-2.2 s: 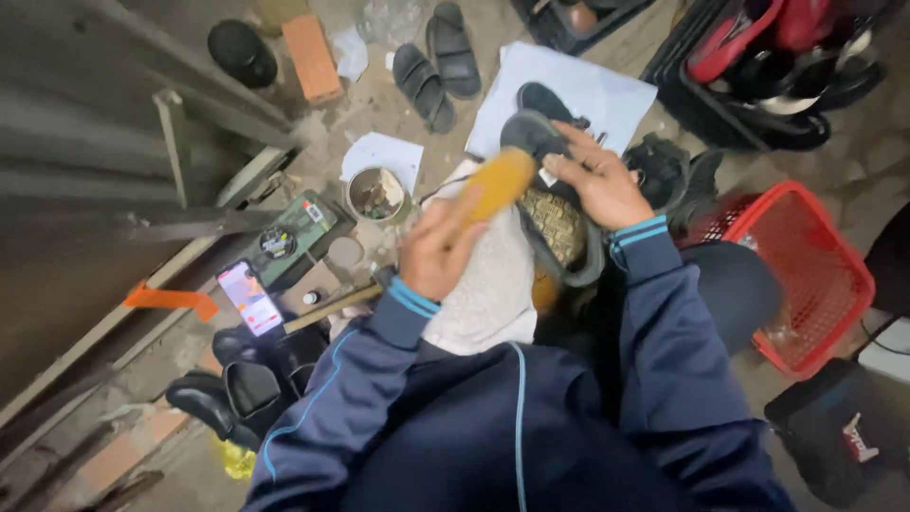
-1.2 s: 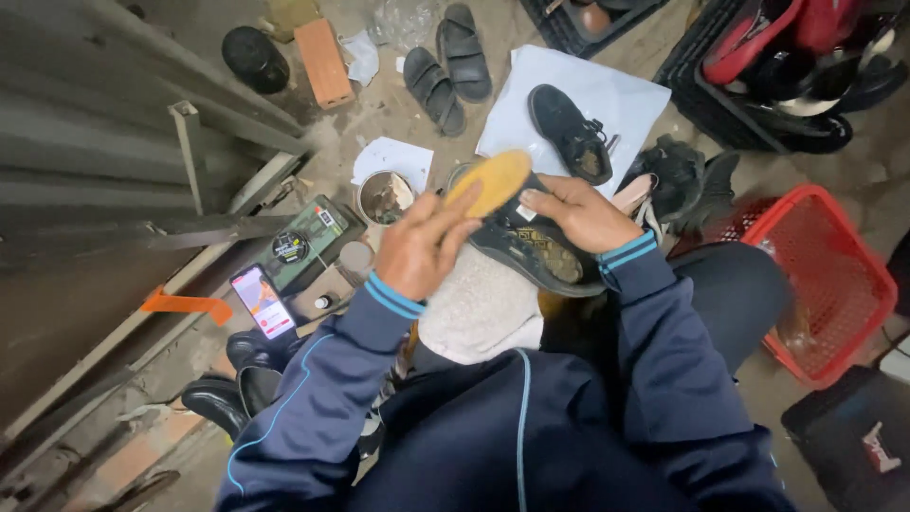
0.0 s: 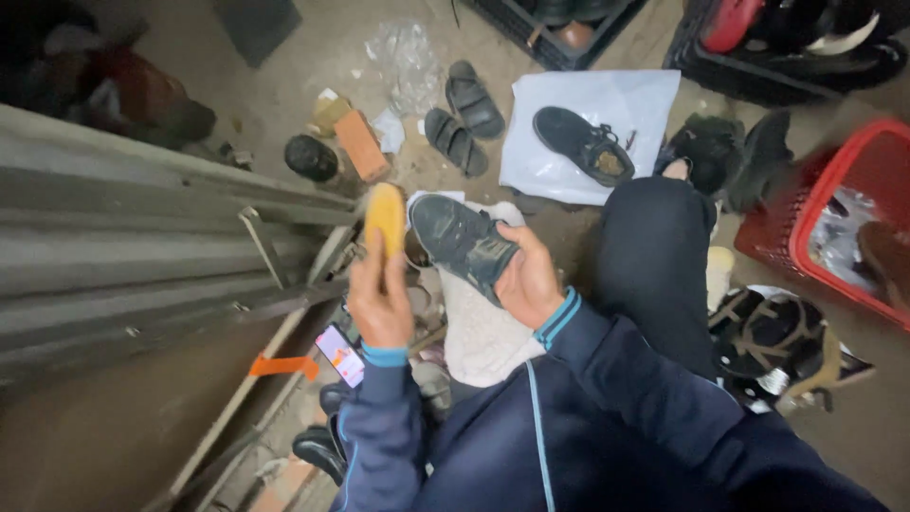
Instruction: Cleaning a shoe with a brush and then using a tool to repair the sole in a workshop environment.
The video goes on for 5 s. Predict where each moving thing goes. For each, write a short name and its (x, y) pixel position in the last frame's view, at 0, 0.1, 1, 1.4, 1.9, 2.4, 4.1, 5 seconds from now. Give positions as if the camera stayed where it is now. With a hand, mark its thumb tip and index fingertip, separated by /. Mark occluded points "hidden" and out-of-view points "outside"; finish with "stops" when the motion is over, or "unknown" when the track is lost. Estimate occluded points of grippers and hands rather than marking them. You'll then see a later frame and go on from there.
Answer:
yellow wooden shoe brush: (384, 222) (473, 252) (372, 229) (487, 285) (371, 267) (488, 243) (345, 240) (420, 248)
black sneaker with gold stripe: (466, 245) (453, 233) (495, 252) (519, 267) (508, 254) (499, 238) (558, 204) (556, 268)
left hand: (394, 260)/(375, 235) (473, 285)/(462, 256) (386, 265)/(371, 253) (482, 325)/(481, 324) (380, 301)/(361, 280) (487, 284)/(488, 268) (371, 261)/(345, 256) (432, 282)/(430, 290)
right hand: (493, 217)/(474, 214) (491, 211)/(480, 215) (468, 249)/(462, 258) (478, 327)/(498, 320) (519, 282)/(513, 279) (552, 187)/(489, 192) (584, 227)/(574, 200) (575, 239)/(592, 262)

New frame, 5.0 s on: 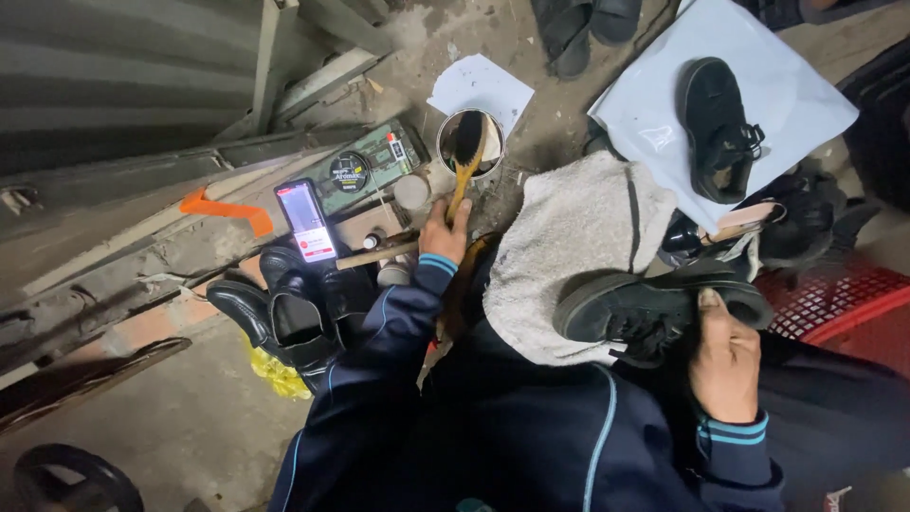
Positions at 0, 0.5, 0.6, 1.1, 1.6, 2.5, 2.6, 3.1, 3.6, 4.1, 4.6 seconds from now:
black sneaker with gold stripe: (660, 310) (696, 308) (694, 303) (682, 311) (737, 343) (683, 351) (651, 320) (598, 280) (596, 317) (604, 324) (626, 328)
hammer with wooden handle: (398, 250) (398, 250) (408, 247) (419, 245) (474, 247) (546, 428) (562, 408) (534, 352) (599, 333) (596, 333) (544, 285)
left hand: (465, 203)/(448, 201) (441, 231)/(432, 223) (451, 245)/(446, 232) (442, 235)/(441, 216) (473, 269)/(459, 251) (554, 465)/(514, 372) (554, 443)/(515, 354) (543, 385)/(489, 310) (578, 347)/(529, 287) (575, 344)/(564, 289) (523, 317)/(522, 290)
right hand: (708, 297)/(711, 335) (716, 344)/(723, 396) (704, 340)/(717, 392) (725, 331)/(717, 380) (752, 376)/(755, 355) (702, 344)/(696, 299) (670, 323)/(666, 291) (626, 274)/(614, 245) (626, 267)/(598, 276) (646, 268)/(637, 231) (624, 270)/(655, 298)

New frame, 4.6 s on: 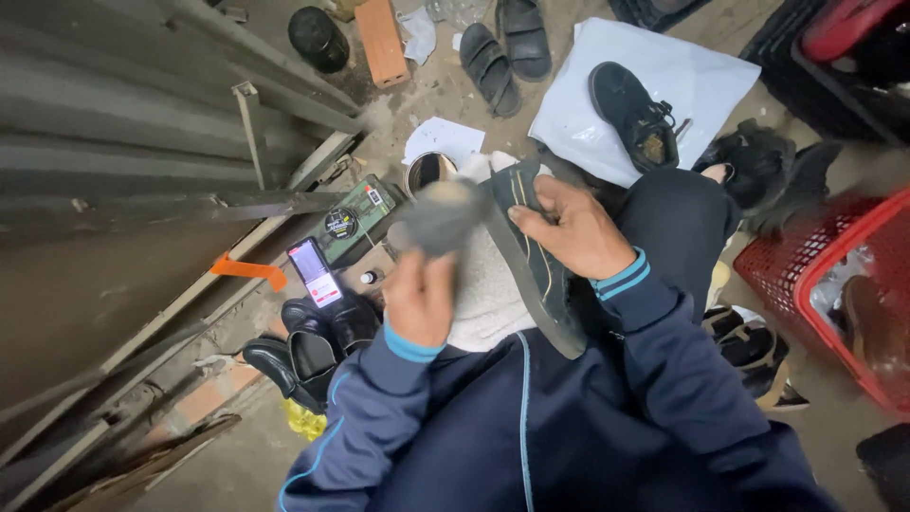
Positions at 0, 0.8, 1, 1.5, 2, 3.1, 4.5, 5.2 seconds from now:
black sneaker with gold stripe: (532, 253) (529, 261) (528, 262) (540, 214) (552, 232) (599, 206) (574, 252) (540, 252)
hammer with wooden handle: (438, 219) (460, 215) (419, 226) (426, 219) (454, 249) (528, 231) (520, 250) (465, 232)
left hand: (439, 256)/(434, 236) (441, 252)/(436, 278) (432, 257)/(445, 266) (417, 244)/(433, 272) (441, 276)/(450, 285) (518, 264)/(524, 254) (503, 280)/(511, 252) (459, 269)/(468, 272)
right hand: (512, 204)/(547, 222) (496, 222)/(535, 184) (507, 223)/(541, 187) (519, 247)/(518, 231) (508, 271)/(538, 250) (568, 266)/(578, 226) (620, 236)/(591, 234) (559, 260)/(553, 252)

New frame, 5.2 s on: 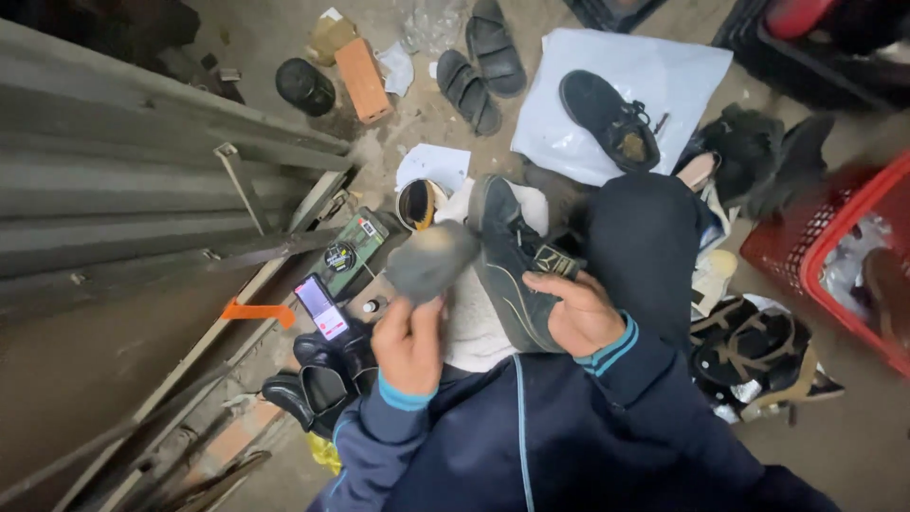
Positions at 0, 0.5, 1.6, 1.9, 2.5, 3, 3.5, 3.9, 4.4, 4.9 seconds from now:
black sneaker with gold stripe: (518, 267) (501, 260) (498, 261) (516, 261) (553, 264) (575, 268) (586, 264) (544, 273) (531, 265) (524, 273)
hammer with wooden handle: (432, 259) (421, 240) (400, 246) (382, 234) (430, 250) (462, 260) (448, 270) (450, 274) (448, 278) (461, 278)
left hand: (429, 296)/(440, 297) (417, 274)/(436, 287) (398, 276)/(414, 301) (386, 269)/(408, 292) (417, 278)/(431, 289) (443, 290)/(453, 268) (443, 311)/(451, 308) (430, 315)/(436, 312) (419, 323)/(422, 329) (448, 314)/(442, 276)
right hand: (536, 273)/(530, 266) (538, 223)/(503, 220) (520, 223)/(493, 233) (523, 274)/(509, 255) (513, 301)/(509, 249) (581, 272)/(560, 255) (575, 272)/(557, 267) (505, 292)/(499, 279) (494, 280)/(491, 289) (489, 278)/(476, 272)

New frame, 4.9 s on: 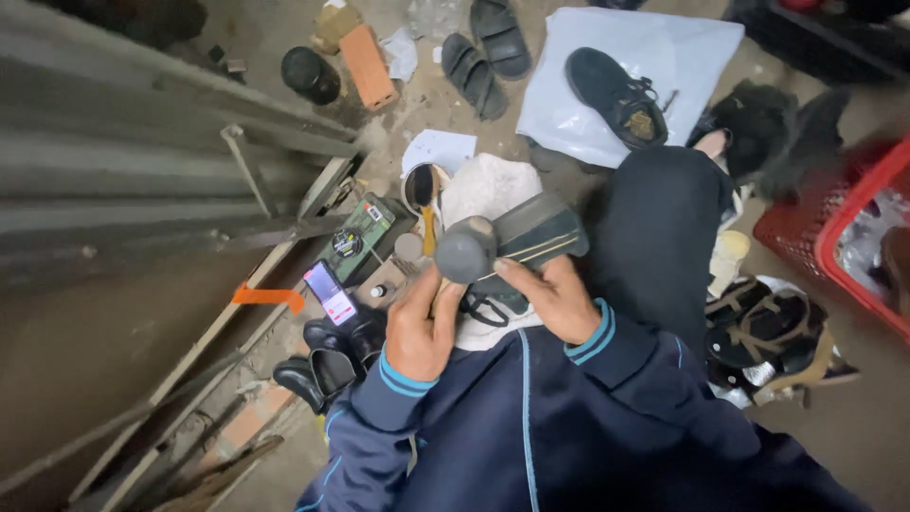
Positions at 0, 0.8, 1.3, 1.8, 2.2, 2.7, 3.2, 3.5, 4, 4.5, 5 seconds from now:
black sneaker with gold stripe: (529, 245) (532, 231) (577, 199) (583, 209) (566, 219) (544, 192) (566, 200) (569, 203) (559, 199) (523, 227) (525, 227)
hammer with wooden handle: (466, 250) (493, 240) (486, 233) (493, 228) (472, 243) (469, 249) (489, 262) (502, 255) (498, 256) (469, 259) (450, 214)
left hand: (454, 286)/(448, 248) (472, 275)/(461, 237) (460, 279)/(462, 254) (463, 276)/(471, 259) (456, 283)/(467, 271) (449, 288)/(460, 293) (460, 297)/(462, 319) (488, 285)/(489, 269) (480, 289)/(484, 259) (461, 278)/(474, 283) (448, 254)/(452, 263)
right hand: (495, 250)/(481, 245) (496, 263)/(491, 241) (558, 235)/(577, 242) (551, 239)/(558, 234) (541, 249)/(545, 241) (540, 248)/(543, 255) (524, 286)/(546, 272) (536, 291)/(550, 258) (553, 248)/(557, 207) (534, 268)/(522, 250) (526, 274)/(528, 265)

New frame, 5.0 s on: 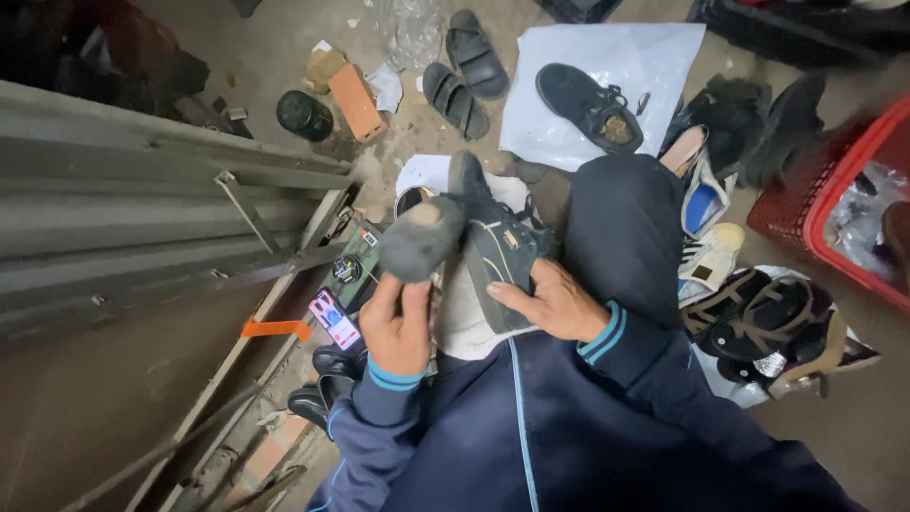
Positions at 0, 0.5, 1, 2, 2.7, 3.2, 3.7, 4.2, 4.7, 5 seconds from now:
black sneaker with gold stripe: (498, 245) (488, 260) (495, 266) (471, 209) (508, 175) (506, 213) (523, 210) (518, 219) (501, 200) (510, 196)
hammer with wooden handle: (421, 239) (391, 227) (381, 211) (413, 210) (448, 250) (440, 246) (453, 240) (443, 241) (431, 246) (436, 253)
left hand: (422, 276)/(427, 285) (392, 262)/(402, 272) (380, 245)/(389, 258) (412, 243)/(399, 221) (435, 288)/(426, 259) (433, 283)/(421, 254) (441, 283)/(437, 261) (431, 283)/(436, 274) (425, 284)/(420, 258) (417, 309)/(404, 268)
right hand: (502, 290)/(506, 280) (511, 304)/(505, 293) (530, 311)/(522, 305) (491, 242)/(487, 235) (531, 193)/(539, 246) (487, 270)/(501, 262) (501, 271)/(513, 263) (490, 275)/(499, 256) (486, 244)/(493, 235) (516, 243)/(517, 257)

